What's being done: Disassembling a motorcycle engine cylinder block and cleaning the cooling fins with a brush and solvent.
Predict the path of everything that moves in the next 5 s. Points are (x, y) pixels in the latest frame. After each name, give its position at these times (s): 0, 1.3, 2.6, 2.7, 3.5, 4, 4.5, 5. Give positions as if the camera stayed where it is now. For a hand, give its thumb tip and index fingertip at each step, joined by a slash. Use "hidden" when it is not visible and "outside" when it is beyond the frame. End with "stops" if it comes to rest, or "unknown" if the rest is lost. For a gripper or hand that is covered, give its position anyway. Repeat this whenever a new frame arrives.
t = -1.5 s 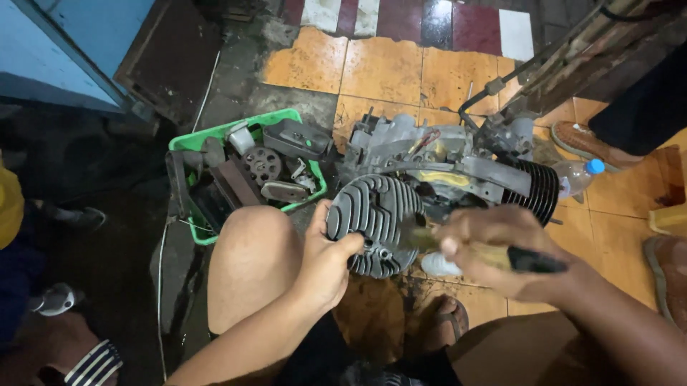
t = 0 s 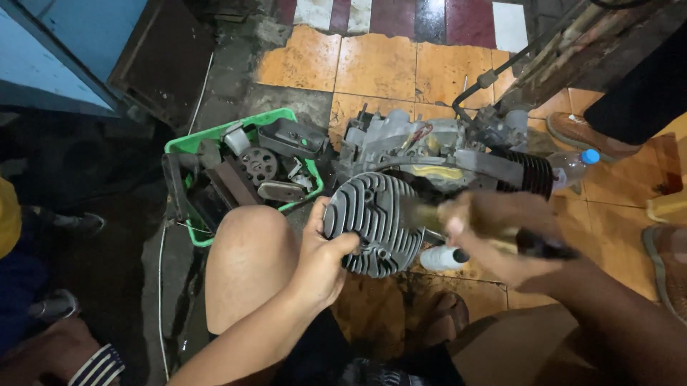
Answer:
finned metal cylinder head: (374, 224) (376, 225) (375, 225) (375, 227) (378, 226) (370, 220) (360, 214) (360, 211)
paintbrush with black-tipped wooden handle: (488, 233) (495, 240) (478, 235) (491, 241) (473, 241) (461, 256) (416, 294) (418, 275)
left hand: (356, 241)/(342, 217) (355, 243)/(345, 218) (355, 244)/(344, 216) (357, 242)/(343, 205) (361, 243)/(347, 218) (353, 238)/(340, 213) (343, 233)/(327, 210) (341, 231)/(315, 204)
right hand: (453, 218)/(453, 234) (465, 231)/(460, 237) (449, 234)/(450, 226) (456, 230)/(454, 222) (441, 238)/(448, 237) (428, 247)/(429, 243) (394, 281)/(405, 280) (396, 268)/(398, 259)

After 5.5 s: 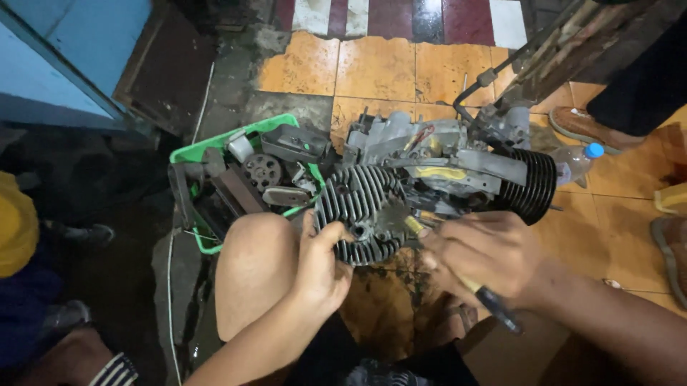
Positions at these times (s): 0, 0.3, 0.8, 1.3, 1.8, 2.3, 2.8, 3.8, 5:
finned metal cylinder head: (362, 214) (365, 218) (367, 217) (368, 220) (363, 217) (361, 216) (365, 219) (383, 233) (378, 226)
paintbrush with black-tipped wooden handle: (453, 268) (442, 275) (442, 281) (441, 283) (435, 284) (452, 271) (452, 263) (500, 238) (480, 253)
left hand: (354, 244)/(329, 219) (353, 246)/(330, 220) (353, 239)/(334, 216) (351, 237)/(336, 214) (347, 237)/(331, 209) (348, 236)/(331, 211) (350, 239)/(328, 205) (367, 252)/(357, 224) (362, 248)/(343, 227)
right hand: (424, 275)/(431, 271) (419, 271)/(421, 267) (419, 273)/(425, 274) (421, 266)/(428, 278) (410, 272)/(416, 271) (421, 272)/(426, 266) (426, 257)/(426, 275) (464, 231)/(472, 240) (449, 235)/(469, 253)

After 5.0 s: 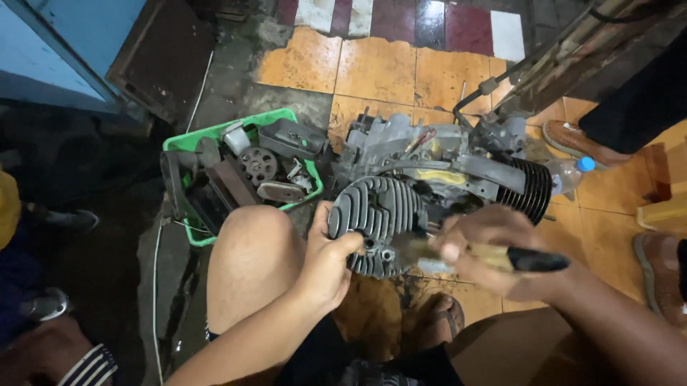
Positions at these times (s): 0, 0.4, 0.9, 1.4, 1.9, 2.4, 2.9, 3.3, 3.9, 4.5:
finned metal cylinder head: (377, 225) (380, 230) (383, 232) (379, 230) (381, 234) (381, 234) (373, 223) (373, 222) (365, 216) (368, 218)
paintbrush with black-tipped wooden handle: (481, 254) (481, 222) (483, 216) (506, 218) (480, 214) (481, 217) (468, 246) (462, 264) (448, 261) (461, 269)
left hand: (361, 246)/(342, 225) (368, 258)/(352, 224) (367, 259)/(356, 226) (365, 250)/(350, 224) (367, 253)/(356, 225) (368, 253)/(358, 223) (361, 249)/(344, 218) (362, 252)/(342, 219) (353, 243)/(333, 210) (353, 240)/(336, 214)
right hand: (452, 236)/(469, 254) (452, 216)/(449, 236) (456, 202)/(452, 220) (489, 197)/(476, 210) (454, 187)/(445, 212) (455, 199)/(448, 221) (438, 232)/(422, 230) (435, 256)/(424, 258) (426, 248)/(417, 247) (431, 260)/(439, 268)

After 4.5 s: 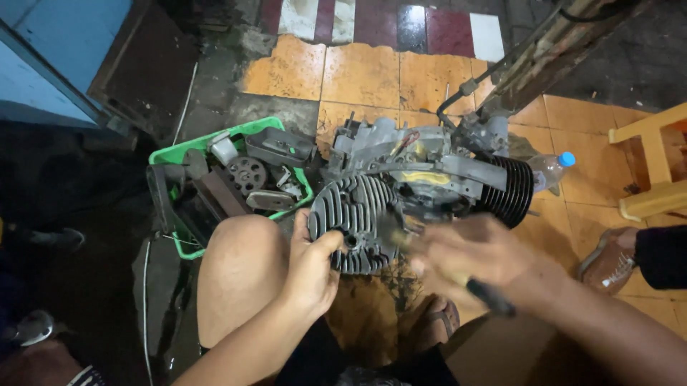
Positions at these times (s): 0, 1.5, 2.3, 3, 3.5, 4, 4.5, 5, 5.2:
paintbrush with black-tipped wooden handle: (444, 268) (445, 281) (435, 273) (454, 252) (471, 217) (462, 221) (453, 257) (429, 255) (434, 257)
right hand: (415, 260)/(423, 269) (422, 266)/(419, 263) (412, 267)/(413, 271) (422, 245)/(411, 253) (443, 213)/(437, 233) (428, 219)/(419, 227) (427, 253)/(441, 267) (405, 242)/(404, 257) (401, 252)/(397, 261)

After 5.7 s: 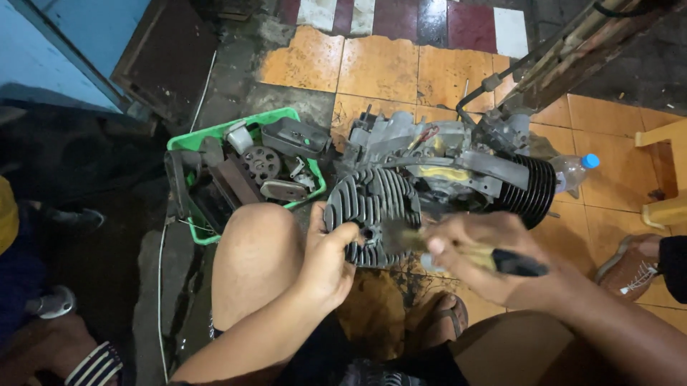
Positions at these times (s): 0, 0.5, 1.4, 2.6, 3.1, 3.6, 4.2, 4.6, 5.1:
finned metal cylinder head: (371, 217) (371, 216) (366, 215) (385, 229) (387, 233) stops
paintbrush with black-tipped wooden handle: (465, 251) (453, 281) (470, 269) (488, 230) (486, 208) (493, 221) (462, 283) (464, 271) (470, 274)
left hand: (355, 234)/(335, 204) (354, 236)/(330, 202) (352, 233)/(334, 218) (374, 244)/(355, 224) (374, 248)/(357, 227) (379, 252)/(365, 228) (376, 251)/(362, 226) (382, 257)/(369, 229) (378, 251)/(363, 226)
right hand: (435, 246)/(433, 252) (426, 286)/(431, 285) (439, 274)/(433, 279) (458, 225)/(461, 245) (465, 207)/(456, 217) (462, 214)/(464, 231) (442, 265)/(431, 262) (436, 252)/(426, 260) (432, 258)/(425, 252)

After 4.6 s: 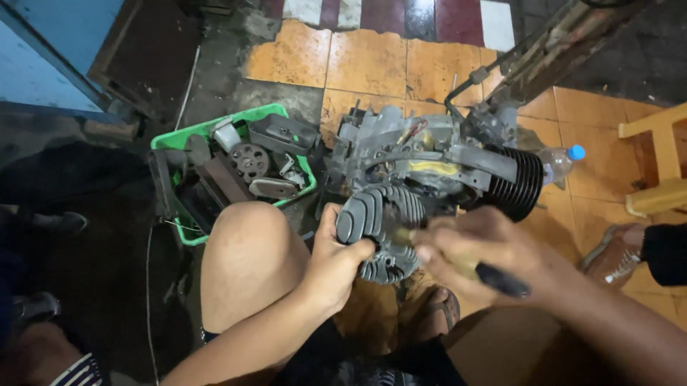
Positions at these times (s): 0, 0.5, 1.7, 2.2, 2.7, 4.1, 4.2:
finned metal cylinder head: (382, 233) (380, 228) (380, 229) (372, 225) (369, 226) (372, 219) (375, 216)
paintbrush with black-tipped wooden handle: (453, 262) (458, 265) (456, 255) (453, 218) (443, 248) (507, 176) (510, 156)
left hand: (372, 250)/(358, 223) (368, 245)/(353, 220) (368, 245)/(352, 220) (365, 246)/(347, 219) (365, 241)/(347, 218) (359, 236)/(342, 218) (356, 236)/(343, 211)
right hand: (425, 244)/(415, 252) (420, 249)/(413, 244) (427, 242)/(408, 230) (425, 218)/(419, 227) (419, 227)/(413, 236) (526, 174)/(521, 174) (497, 143)/(497, 145)

